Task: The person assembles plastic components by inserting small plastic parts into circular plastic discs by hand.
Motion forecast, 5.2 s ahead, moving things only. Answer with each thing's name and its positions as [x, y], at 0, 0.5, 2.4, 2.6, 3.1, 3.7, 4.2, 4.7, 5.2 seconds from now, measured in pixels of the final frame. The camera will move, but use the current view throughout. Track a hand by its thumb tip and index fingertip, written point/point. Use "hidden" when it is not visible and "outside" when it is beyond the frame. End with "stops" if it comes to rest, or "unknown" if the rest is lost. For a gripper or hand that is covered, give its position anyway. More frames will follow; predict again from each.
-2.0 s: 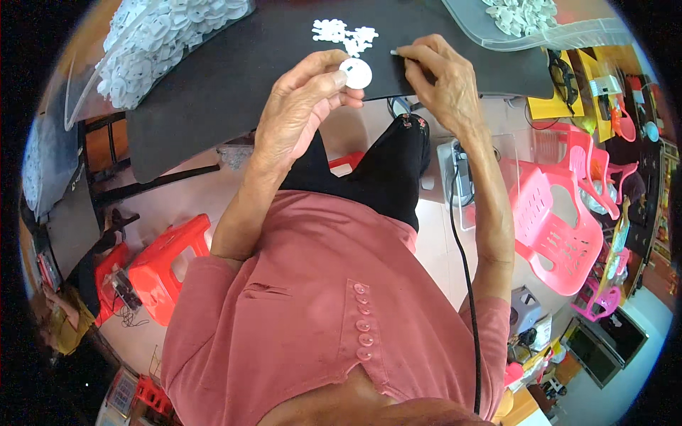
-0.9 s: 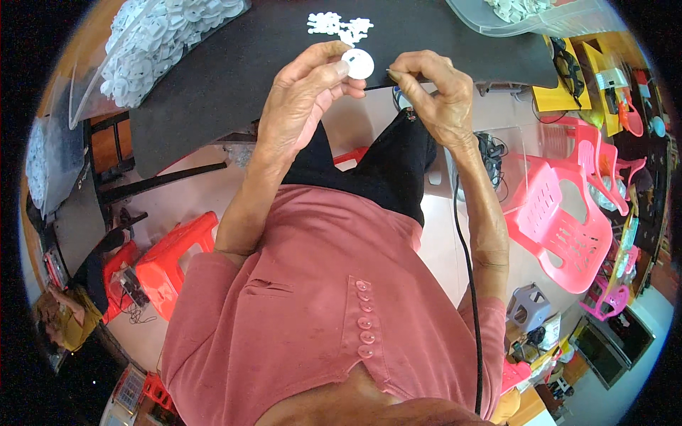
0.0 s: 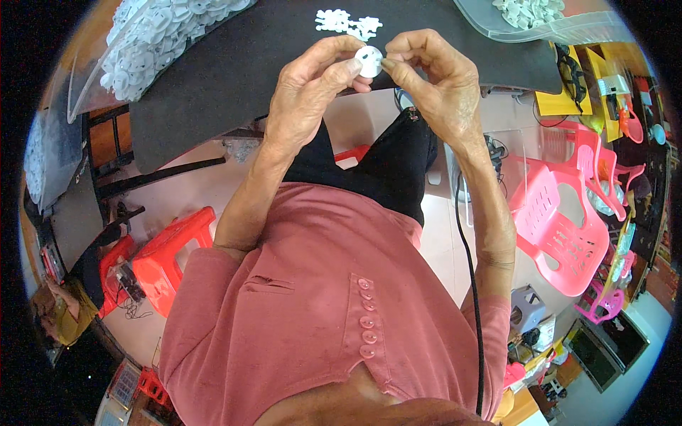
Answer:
white plastic disc: hidden hidden hidden hidden hidden hidden outside outside [388, 19]
right hand: [389, 64]/[388, 52] [390, 67]/[391, 57] [387, 61]/[389, 68] [381, 63]/[386, 71] [390, 57]/[387, 62] [397, 53]/[396, 67] [388, 54]/[387, 66] outside [389, 34]/[399, 23]

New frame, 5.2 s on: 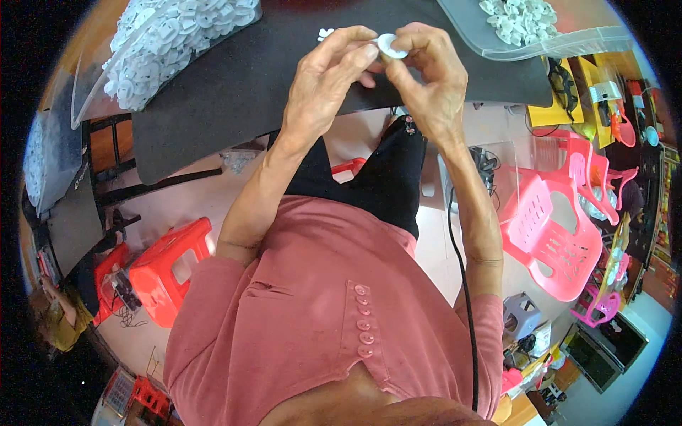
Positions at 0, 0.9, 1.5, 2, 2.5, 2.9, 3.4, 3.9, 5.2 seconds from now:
white plastic disc: [391, 46] [366, 104] [360, 101] [362, 102] [360, 104] [359, 105] [364, 107] [366, 108] hidden
small white plastic pin: hidden hidden hidden hidden hidden [390, 70] [400, 70] [416, 63] [409, 75]
left hand: [367, 52]/[374, 42] [346, 102]/[358, 85] [339, 100]/[352, 83] [341, 101]/[352, 82] [341, 100]/[354, 86] [339, 103]/[352, 86] [346, 104]/[356, 87] [347, 105]/[357, 88] unknown
right hand: [390, 58]/[400, 47] [408, 66]/[406, 54] [385, 75]/[383, 58] [382, 77]/[383, 60] [386, 78]/[388, 63] [404, 71]/[402, 60] [413, 83]/[406, 71] [420, 72]/[418, 58] [417, 85]/[413, 71]

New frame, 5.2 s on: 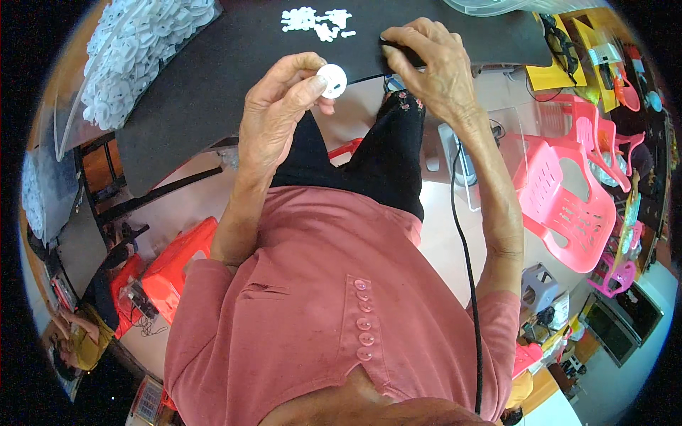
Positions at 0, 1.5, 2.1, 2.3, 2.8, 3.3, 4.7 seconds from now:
white plastic disc: hidden [332, 82] [340, 63] [345, 57] [341, 57] [343, 54] [346, 65]
small white plastic pin: [384, 42] [382, 74] [363, 50] [355, 50] [350, 51] [349, 55] hidden
right hand: [394, 50]/[389, 37] [389, 82]/[387, 70] [374, 52]/[370, 47] [365, 52]/[362, 48] [357, 55]/[358, 47] [353, 60]/[361, 58] [361, 59]/[361, 61]

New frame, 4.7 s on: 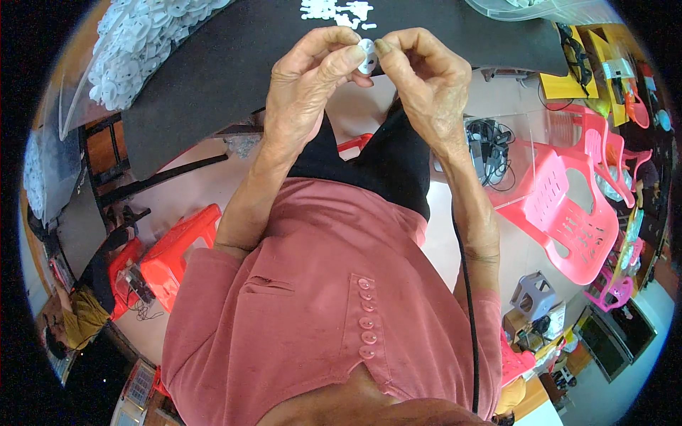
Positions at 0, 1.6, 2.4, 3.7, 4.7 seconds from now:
left hand: [352, 56]/[358, 38] [361, 54]/[370, 42] [366, 57]/[371, 44] unknown
right hand: [382, 52]/[382, 54] [393, 55]/[389, 56] [398, 52]/[392, 52] [381, 8]/[384, 11] [367, 83]/[371, 46]

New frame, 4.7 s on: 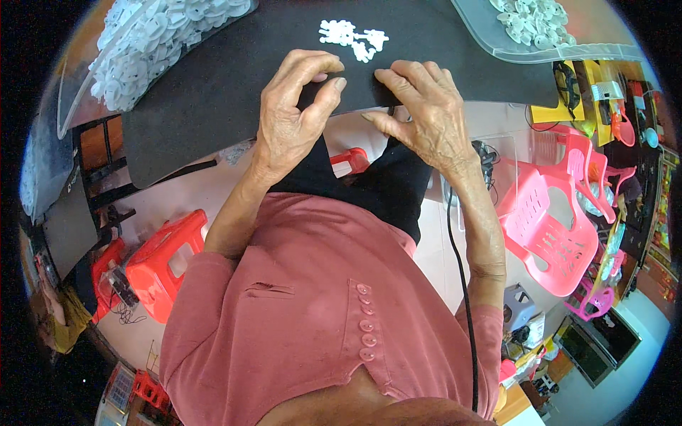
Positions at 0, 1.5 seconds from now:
left hand: [338, 85]/[339, 70] outside
right hand: [376, 113]/[384, 78] [421, 47]/[424, 46]

